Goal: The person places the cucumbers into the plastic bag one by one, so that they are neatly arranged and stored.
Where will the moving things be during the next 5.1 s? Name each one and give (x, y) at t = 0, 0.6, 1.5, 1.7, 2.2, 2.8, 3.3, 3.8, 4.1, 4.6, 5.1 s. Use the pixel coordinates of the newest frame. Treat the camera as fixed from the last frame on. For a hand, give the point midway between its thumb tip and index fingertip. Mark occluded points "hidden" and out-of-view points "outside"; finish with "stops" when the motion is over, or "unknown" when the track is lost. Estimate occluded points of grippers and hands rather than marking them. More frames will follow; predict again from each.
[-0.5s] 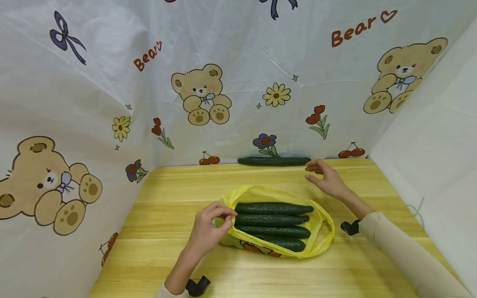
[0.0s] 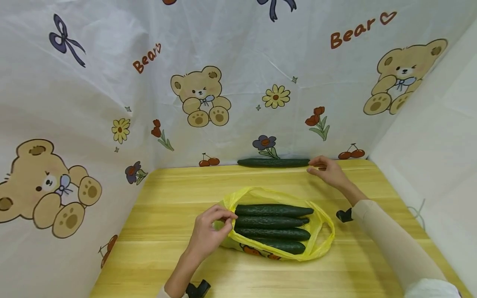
long dark green cucumber: (274, 162) (275, 163) (275, 164) (275, 165) (274, 165) (294, 170) (312, 175) (331, 193) (333, 208) (307, 224) (274, 223)
right hand: (313, 166) (307, 164) (301, 166) (300, 167) (301, 165) (322, 169) (345, 178) (373, 197) (378, 210) (360, 224) (316, 221)

